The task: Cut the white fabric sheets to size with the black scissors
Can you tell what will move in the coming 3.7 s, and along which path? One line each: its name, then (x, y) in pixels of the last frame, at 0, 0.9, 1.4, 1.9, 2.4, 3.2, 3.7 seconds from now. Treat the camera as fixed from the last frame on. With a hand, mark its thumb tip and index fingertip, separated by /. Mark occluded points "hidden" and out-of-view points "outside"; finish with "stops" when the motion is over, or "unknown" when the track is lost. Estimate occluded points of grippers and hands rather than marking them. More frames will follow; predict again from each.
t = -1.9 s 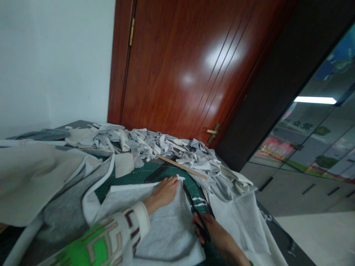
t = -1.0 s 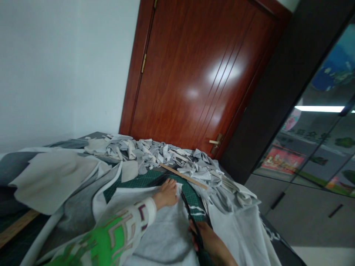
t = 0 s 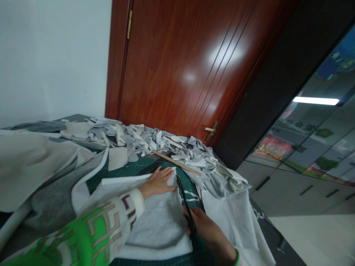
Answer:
black scissors: (186, 205) (195, 189) (215, 182) (238, 174) (197, 197) (194, 197) (189, 194)
thin white fabric strip: (191, 199) (189, 197) (188, 171) (189, 174) stops
right hand: (184, 204)/(184, 218) (195, 190)/(193, 202) (217, 182)/(213, 191) (238, 176)/(233, 183) (200, 200)/(198, 213) (196, 200)/(192, 212) (191, 195)/(189, 208)

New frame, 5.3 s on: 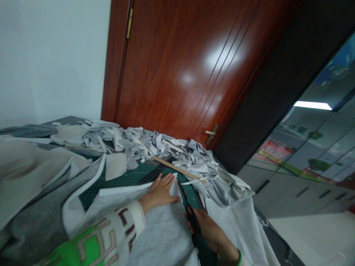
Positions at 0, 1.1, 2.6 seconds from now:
black scissors: (189, 208) (186, 202) (184, 198)
right hand: (189, 204)/(188, 217) (183, 198)/(186, 211) (181, 196)/(185, 207)

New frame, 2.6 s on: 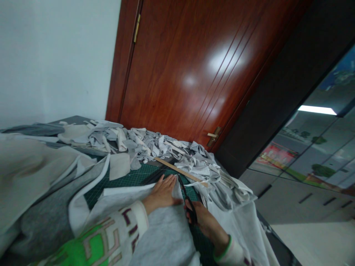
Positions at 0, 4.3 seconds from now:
black scissors: (186, 200) (179, 219)
white folded fabric sheet: (162, 232) (73, 263)
thin white fabric strip: (195, 183) (156, 128)
left hand: (183, 201)/(178, 179) (129, 195)/(127, 199)
right hand: (184, 198)/(188, 209) (162, 130)/(161, 133)

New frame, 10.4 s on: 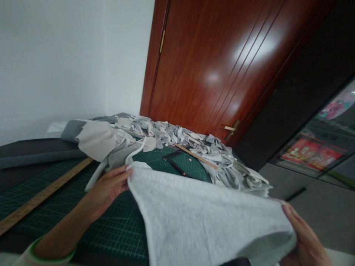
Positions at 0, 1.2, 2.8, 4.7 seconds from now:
white folded fabric sheet: (205, 222) (186, 211) (168, 246) (246, 204)
right hand: (279, 205)/(272, 202) (236, 188)/(232, 187) (225, 230)/(228, 241) (273, 193)/(271, 192)

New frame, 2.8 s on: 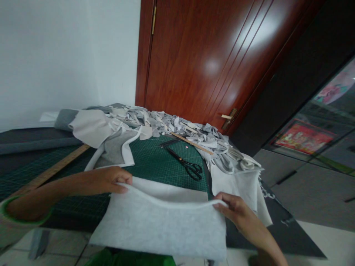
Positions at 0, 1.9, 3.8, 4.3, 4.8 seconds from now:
white folded fabric sheet: (164, 220) (237, 184) (236, 150) (278, 144) (265, 154)
left hand: (126, 192)/(123, 192) (153, 164)/(155, 158) (152, 166)/(157, 161) stops
right hand: (214, 203)/(216, 212) (262, 173)/(260, 173) (252, 138)/(249, 140) (310, 132)/(311, 133) unknown

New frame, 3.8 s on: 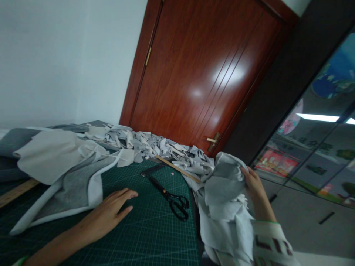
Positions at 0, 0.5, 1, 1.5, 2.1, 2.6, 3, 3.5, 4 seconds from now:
white folded fabric sheet: (226, 185) (266, 181) (258, 196) (246, 216) (246, 216) (246, 216) (246, 216) (246, 216) hidden
white fabric panel: (222, 231) (222, 231) (222, 231) (221, 217) (230, 216) (224, 211) (227, 213) (225, 220) (238, 205)
left hand: (130, 207)/(137, 198) (130, 207)/(137, 198) (128, 207)/(135, 199) (129, 208)/(136, 200) (129, 211)/(138, 203) stops
right hand: (240, 169)/(237, 169) (289, 167)/(290, 167) unknown

